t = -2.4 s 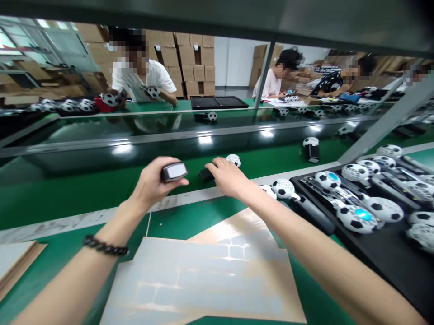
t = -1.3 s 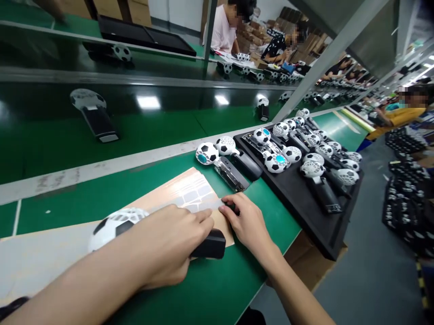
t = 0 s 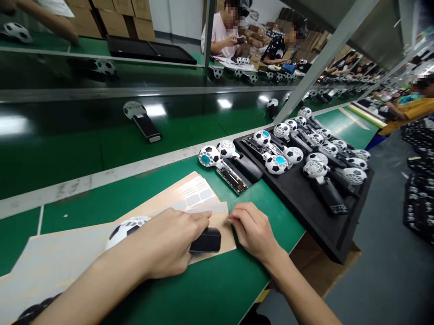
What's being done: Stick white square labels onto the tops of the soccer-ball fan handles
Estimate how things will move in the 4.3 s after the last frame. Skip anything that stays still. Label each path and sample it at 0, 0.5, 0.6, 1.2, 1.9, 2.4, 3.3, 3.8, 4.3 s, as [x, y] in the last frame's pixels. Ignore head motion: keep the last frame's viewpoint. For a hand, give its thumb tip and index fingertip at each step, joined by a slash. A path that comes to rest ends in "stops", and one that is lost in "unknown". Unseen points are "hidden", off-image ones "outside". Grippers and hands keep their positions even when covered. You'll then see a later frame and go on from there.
soccer-ball fan: [164, 237] [163, 238] [163, 238] [163, 239] [164, 237] [163, 237] outside outside outside
white square label: hidden hidden hidden hidden [217, 208] [220, 217] hidden hidden hidden
left hand: [187, 244]/[209, 224] [192, 245]/[209, 224] [191, 245]/[209, 225] [191, 245]/[208, 227] [184, 245]/[205, 227] [185, 243]/[205, 228] [22, 199]/outside [19, 200]/outside [15, 199]/outside
right hand: [232, 213]/[227, 221] [228, 207]/[222, 210] [228, 207]/[221, 210] [226, 208]/[223, 204] [226, 206]/[224, 209] [231, 212]/[229, 220] unknown

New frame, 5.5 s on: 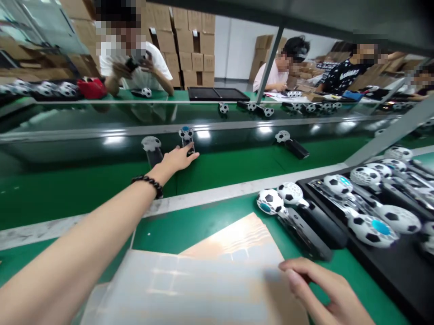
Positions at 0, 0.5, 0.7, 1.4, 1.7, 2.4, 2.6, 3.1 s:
soccer-ball fan: [187, 140] [193, 154] [198, 165] [252, 290] [201, 266] [179, 256] [179, 254] [183, 246]
white square label: hidden hidden hidden [293, 284] [246, 271] [203, 245] stops
right hand: [288, 266]/[281, 276] [288, 276]/[282, 274] [277, 269]/[276, 266] [307, 282]/[313, 293] unknown

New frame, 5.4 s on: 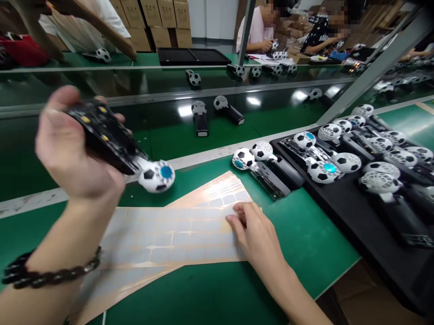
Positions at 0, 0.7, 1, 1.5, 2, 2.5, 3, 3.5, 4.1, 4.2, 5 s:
soccer-ball fan: [119, 146] hidden hidden hidden hidden hidden hidden [153, 142] [174, 120] stops
sheet of white labels: [170, 236] [170, 236] [170, 236] [170, 236] [170, 236] [170, 236] [170, 236] [170, 236] [170, 236] [170, 236] [178, 247]
white square label: hidden [209, 201] hidden hidden hidden hidden hidden [160, 144] [192, 141] stops
left hand: [39, 122]/[87, 102] [187, 193]/[168, 170] [160, 195]/[125, 170] [161, 198]/[124, 173] [161, 195]/[124, 172] [163, 195]/[129, 171] [142, 214]/[93, 172] [173, 150]/[170, 142] [233, 267]/[249, 234] [231, 269]/[249, 231] [205, 235]/[214, 207]
right hand: [233, 216]/[232, 215] [202, 190]/[221, 197] [98, 186]/[112, 191] [95, 185]/[112, 196] [98, 186]/[105, 194] [97, 186]/[93, 205] [35, 236]/[110, 177] [256, 201]/[255, 212] [252, 250]/[249, 250] [252, 251]/[250, 253] [268, 183]/[273, 152]

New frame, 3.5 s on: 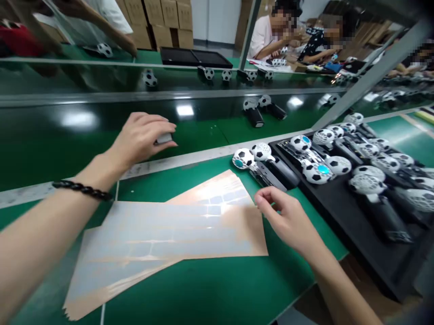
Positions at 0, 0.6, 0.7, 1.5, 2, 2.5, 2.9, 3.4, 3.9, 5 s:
soccer-ball fan: [160, 135] [181, 115] stops
soccer-ball fan: [256, 172] [256, 172] [256, 172] [256, 164] [157, 139] [120, 137] [136, 149] [147, 148] [131, 145] [131, 146]
sheet of white labels: [183, 231] [183, 231] [183, 231] [178, 236] [148, 252] stops
white square label: [164, 138] [195, 137] [195, 137] [195, 137] [195, 137] [195, 137] hidden hidden hidden hidden
white square label: hidden hidden hidden hidden [167, 69] hidden hidden [117, 29] [103, 131] [116, 136]
left hand: [175, 145]/[172, 138] [230, 259]/[247, 228] [229, 261]/[247, 225] [205, 229]/[214, 202] [176, 143]/[164, 128] [119, 139]/[110, 105] [129, 150]/[140, 126] [133, 150]/[144, 127] [132, 150]/[141, 126] [135, 149]/[146, 130]
right hand: [255, 196]/[254, 206] [249, 243]/[246, 243] [249, 244]/[247, 246] [266, 180]/[272, 151] [166, 87]/[169, 70] unknown

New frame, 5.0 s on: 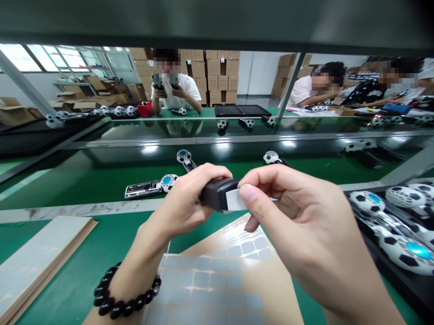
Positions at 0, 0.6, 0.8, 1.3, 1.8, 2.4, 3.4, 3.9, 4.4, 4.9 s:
soccer-ball fan: [218, 193] [219, 193] [220, 193] [219, 193] [220, 191] [204, 188] [212, 166] stops
soccer-ball fan: [186, 162] [186, 162] [186, 162] [186, 162] [186, 162] [186, 162] [240, 217] [255, 248] [221, 223] [183, 214]
white square label: [236, 200] [235, 199] [235, 199] [235, 199] [239, 194] [205, 190] hidden hidden hidden hidden
white square label: hidden hidden hidden hidden hidden hidden hidden hidden [274, 237] [220, 208]
left hand: [216, 193]/[230, 184] [218, 192]/[230, 184] [218, 192]/[229, 184] [220, 193]/[230, 185] [214, 194]/[231, 181] [219, 193]/[215, 176] [244, 211]/[232, 191] [256, 252]/[242, 225] [242, 221]/[234, 202] [229, 211]/[224, 195]
right hand: [242, 186]/[236, 200] [239, 187]/[230, 202] [239, 188]/[233, 201] [242, 187]/[234, 203] [248, 186]/[234, 204] [239, 162]/[229, 171] [267, 274]/[265, 284] [264, 300]/[262, 310] [273, 231]/[273, 224] [220, 198]/[226, 206]

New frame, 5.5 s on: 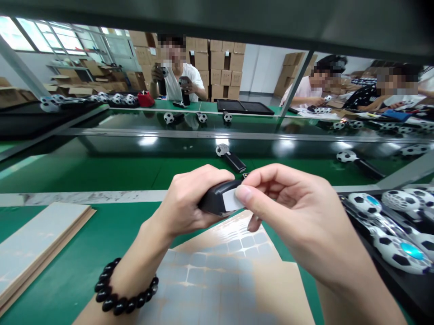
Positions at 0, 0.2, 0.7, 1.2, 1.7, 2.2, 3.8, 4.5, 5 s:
soccer-ball fan: [218, 198] [218, 198] [217, 197] [217, 197] [224, 200] [216, 160] [251, 163] stops
soccer-ball fan: [245, 176] [245, 176] [245, 176] [245, 176] [245, 176] [304, 170] [251, 258] [241, 243] [208, 219]
sheet of white labels: [224, 292] [224, 292] [224, 292] [224, 292] [224, 292] [224, 292] [228, 304] [227, 297] [227, 297]
white square label: [233, 200] [234, 200] [232, 200] [231, 200] [227, 201] [220, 167] [248, 177] [248, 177] hidden
white square label: hidden hidden hidden hidden hidden hidden outside [304, 274] [220, 225]
left hand: [237, 202]/[234, 188] [238, 204]/[235, 188] [237, 203]/[233, 188] [237, 203]/[232, 189] [237, 211]/[234, 190] [220, 171]/[221, 165] [262, 269]/[264, 240] [244, 250]/[255, 230] [219, 228]/[226, 204]
right hand: [232, 191]/[239, 197] [232, 191]/[239, 198] [232, 192]/[238, 198] [232, 194]/[236, 202] [228, 189]/[235, 176] [283, 173]/[283, 166] outside [306, 252]/[313, 272] [219, 224]/[236, 224]

